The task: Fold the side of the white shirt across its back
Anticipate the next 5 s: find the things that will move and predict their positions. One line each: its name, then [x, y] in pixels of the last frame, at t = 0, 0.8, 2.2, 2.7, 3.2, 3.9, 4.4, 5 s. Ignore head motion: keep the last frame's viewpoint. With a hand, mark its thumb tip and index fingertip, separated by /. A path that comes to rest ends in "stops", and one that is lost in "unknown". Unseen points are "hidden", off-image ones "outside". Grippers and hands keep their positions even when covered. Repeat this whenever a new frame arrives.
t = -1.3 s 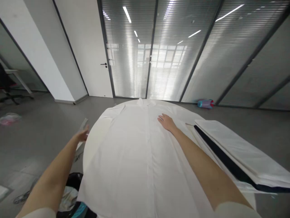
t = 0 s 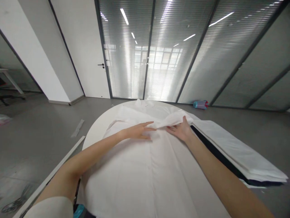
left hand: [148, 136]/[155, 129] [118, 122]/[122, 121] [126, 110]/[126, 109] [124, 106]/[122, 104] [123, 120]/[121, 113] [144, 135]/[145, 122] [159, 141]/[160, 126] [128, 114]/[125, 111]
right hand: [183, 114]/[172, 117] [184, 123]/[183, 126] [188, 142]/[179, 136] unknown

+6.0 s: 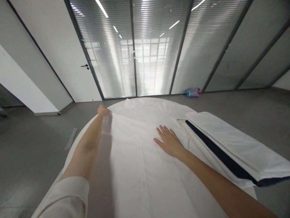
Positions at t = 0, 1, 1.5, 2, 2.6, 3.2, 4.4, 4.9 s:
right hand: [154, 139]/[157, 128] [155, 139]/[157, 129] [156, 138]/[158, 129] [167, 150]/[171, 136] [183, 136]/[179, 136] [181, 136]/[179, 135] unknown

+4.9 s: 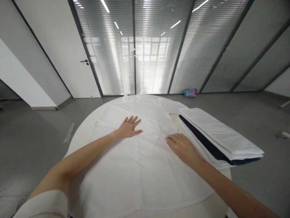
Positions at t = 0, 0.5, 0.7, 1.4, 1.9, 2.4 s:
left hand: [142, 131]/[141, 120] [126, 111]/[125, 106] [116, 109]/[111, 104] [97, 126]/[95, 119] [94, 123]/[96, 122] [107, 121]/[107, 118]
right hand: [172, 142]/[167, 141] [161, 138]/[160, 132] [158, 141]/[159, 130] [158, 143]/[159, 131] [158, 143]/[159, 130] [168, 142]/[162, 130]

